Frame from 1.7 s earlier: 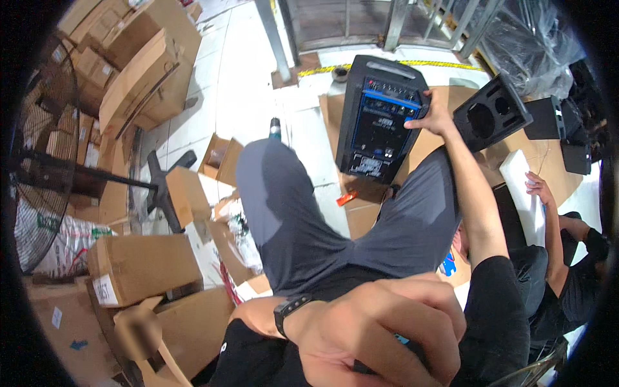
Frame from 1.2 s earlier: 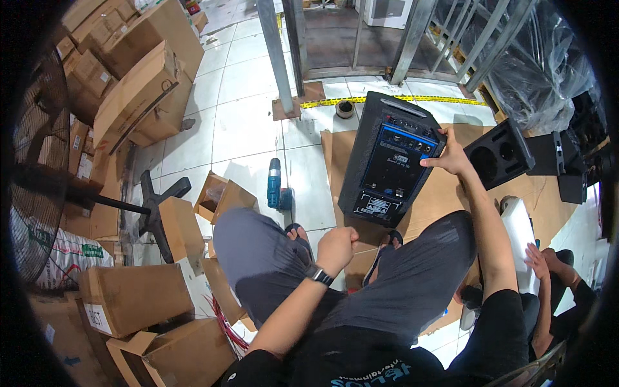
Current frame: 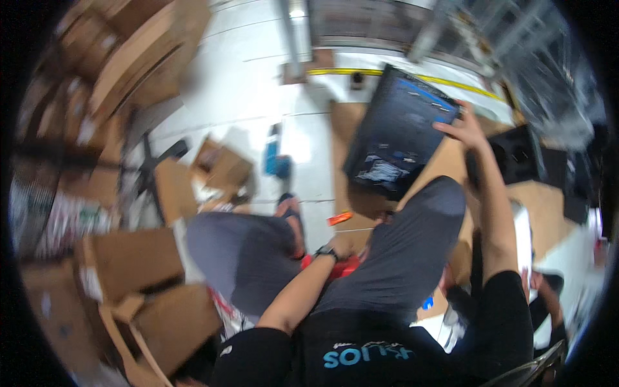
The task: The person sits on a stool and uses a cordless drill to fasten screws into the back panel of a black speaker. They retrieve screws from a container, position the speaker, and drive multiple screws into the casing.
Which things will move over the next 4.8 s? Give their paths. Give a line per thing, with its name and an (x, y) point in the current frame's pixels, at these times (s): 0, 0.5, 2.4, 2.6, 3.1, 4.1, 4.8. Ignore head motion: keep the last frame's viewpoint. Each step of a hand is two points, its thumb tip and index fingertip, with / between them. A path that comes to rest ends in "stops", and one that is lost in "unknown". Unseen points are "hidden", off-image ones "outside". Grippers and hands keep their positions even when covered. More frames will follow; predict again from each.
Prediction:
black speaker with blue-trimmed control panel: (401, 134) hidden (399, 132) (399, 130) (400, 123) (390, 157) (399, 150)
left hand: (362, 251)/(352, 248) (270, 299)/(264, 294) (366, 153)/(351, 118) (368, 147)/(353, 116) (373, 137)/(357, 112) (342, 182)/(340, 194) (360, 188)/(362, 199)
right hand: (443, 129)/(454, 104) (369, 118)/(371, 93) (429, 137)/(449, 105) (430, 130)/(449, 98) (435, 116)/(451, 90) (427, 205)/(461, 170) (447, 184)/(463, 130)

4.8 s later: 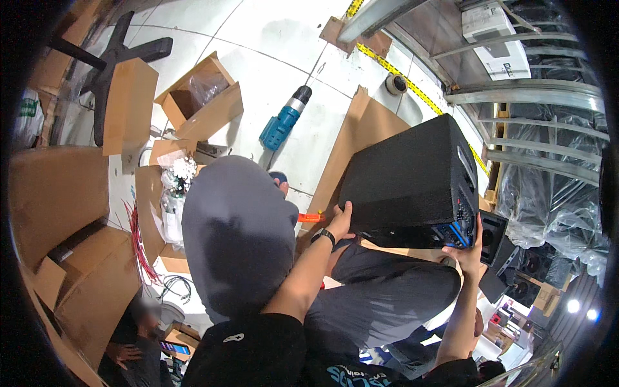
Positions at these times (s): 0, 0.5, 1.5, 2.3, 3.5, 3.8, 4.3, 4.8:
black speaker with blue-trimmed control panel: (411, 189) (411, 190) (394, 185) (384, 191) (400, 177) (398, 179) (391, 180) (425, 176)
left hand: (350, 199)/(339, 204) (343, 182)/(342, 183) (293, 158)/(302, 169) (309, 167)/(329, 169) (317, 162)/(320, 167) (314, 168)/(322, 170) (318, 175)/(308, 158) (373, 163)/(367, 139)
right hand: (443, 252)/(476, 213) (437, 250)/(473, 221) (368, 248)/(420, 238) (342, 254)/(398, 247) (420, 202)/(442, 183) (415, 208)/(437, 191) (423, 187)/(432, 168) (458, 163)/(460, 149)

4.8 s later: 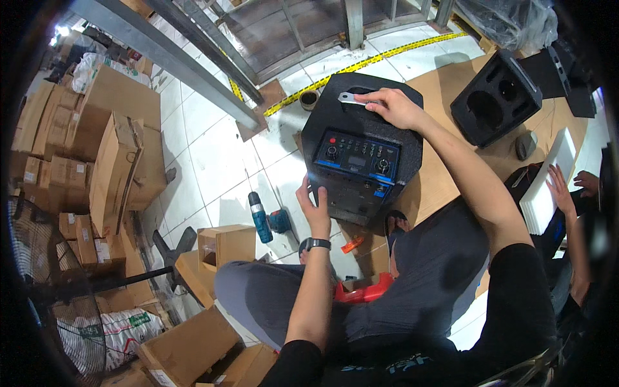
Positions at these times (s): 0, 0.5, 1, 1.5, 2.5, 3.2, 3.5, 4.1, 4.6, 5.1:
black speaker with blue-trimmed control panel: (361, 150) (367, 145) (371, 149) (351, 168) (379, 150) (391, 159) (383, 162) stops
left hand: (322, 188)/(306, 178) (329, 196)/(315, 198) (324, 203)/(309, 199) (294, 196)/(274, 196) (347, 143)/(309, 142) (370, 140)/(329, 136) (351, 134)/(317, 122) (265, 276)/(258, 263) (274, 240)/(272, 232) (182, 66)/(194, 32)
right hand: (367, 107)/(356, 96) (371, 94)/(362, 85) (367, 128)/(372, 101) (369, 131)/(378, 116) (417, 119)/(405, 125) (432, 141)/(422, 142) (457, 133)/(453, 130) (427, 175)/(418, 166) (421, 214)/(424, 189) outside

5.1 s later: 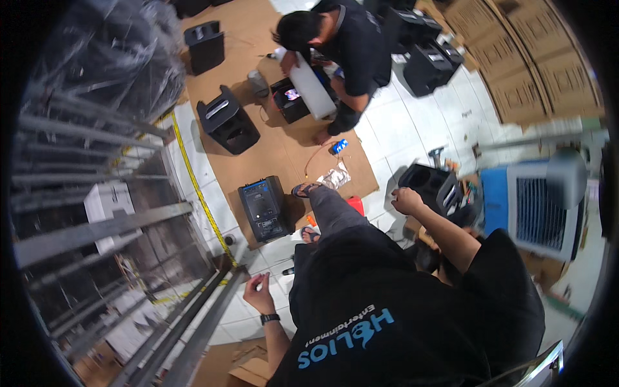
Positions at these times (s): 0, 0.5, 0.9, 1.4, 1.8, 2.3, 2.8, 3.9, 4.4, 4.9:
left hand: (265, 276)/(259, 276) (288, 189)/(287, 175) (335, 215)/(338, 208) (339, 183)/(340, 176) (410, 108)/(409, 104) (456, 77)/(457, 75) (490, 94)/(491, 93) (487, 117)/(486, 117) stops
right hand: (393, 203)/(394, 196) (376, 293)/(379, 290) (382, 287)/(383, 285) (423, 217)/(421, 217) (449, 186)/(445, 188) (455, 166)/(451, 172) (458, 135)/(454, 140) (464, 103)/(445, 112) stops

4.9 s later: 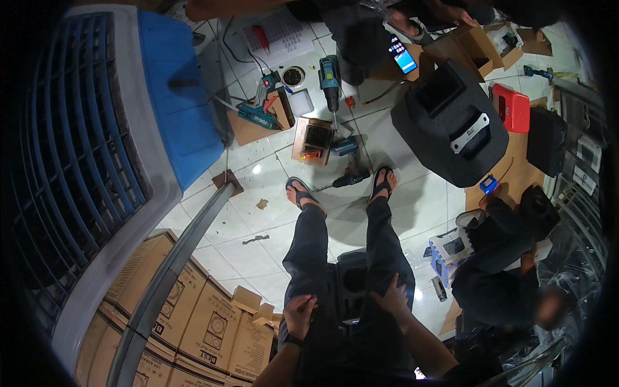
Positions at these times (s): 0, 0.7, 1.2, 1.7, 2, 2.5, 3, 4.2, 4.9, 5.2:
left hand: (315, 300)/(311, 299) (302, 301)/(296, 295) (272, 262)/(266, 250) (439, 288)/(443, 271) (516, 270)/(521, 260) (364, 348)/(357, 344) (309, 372)/(304, 369) (97, 299)/(96, 294) (113, 272)/(114, 272) (88, 261)/(90, 263)
right hand: (370, 295)/(400, 273) (424, 284)/(429, 266) (447, 326)/(452, 312) (489, 299)/(486, 294) (482, 305)/(479, 298) (512, 262)/(513, 250) (393, 328)/(388, 312) (144, 295)/(143, 288) (47, 243)/(46, 238) (71, 201)/(72, 191)

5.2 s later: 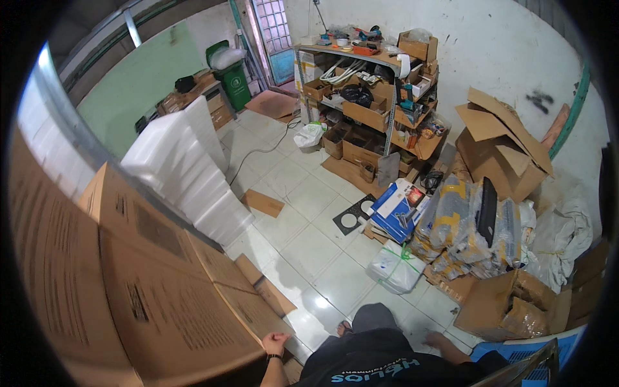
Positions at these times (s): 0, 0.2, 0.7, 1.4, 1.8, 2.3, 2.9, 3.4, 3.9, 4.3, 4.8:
tape roll screw container: hidden hidden (356, 43) (356, 43) (356, 43) (356, 45) (356, 36) (303, 85) (298, 108) (317, 131) (331, 159)
left hand: (289, 336)/(282, 335) (273, 279)/(268, 278) (257, 233)/(256, 232) (251, 147)/(251, 145) (279, 117)/(277, 117) (281, 105)/(280, 103) (284, 99)/(282, 99) (284, 97)/(285, 98) (275, 120)/(270, 121) (284, 125)/(281, 126) (338, 157)/(341, 150)
right hand: (419, 343)/(426, 339) (434, 337)/(435, 340) (339, 159)/(341, 156) (339, 77)/(341, 74) (353, 47)/(356, 41) (352, 49)/(353, 47) (351, 44)/(352, 41) (301, 89)/(304, 88) (291, 113)/(294, 112) (309, 134)/(312, 134) (326, 160)/(336, 162)

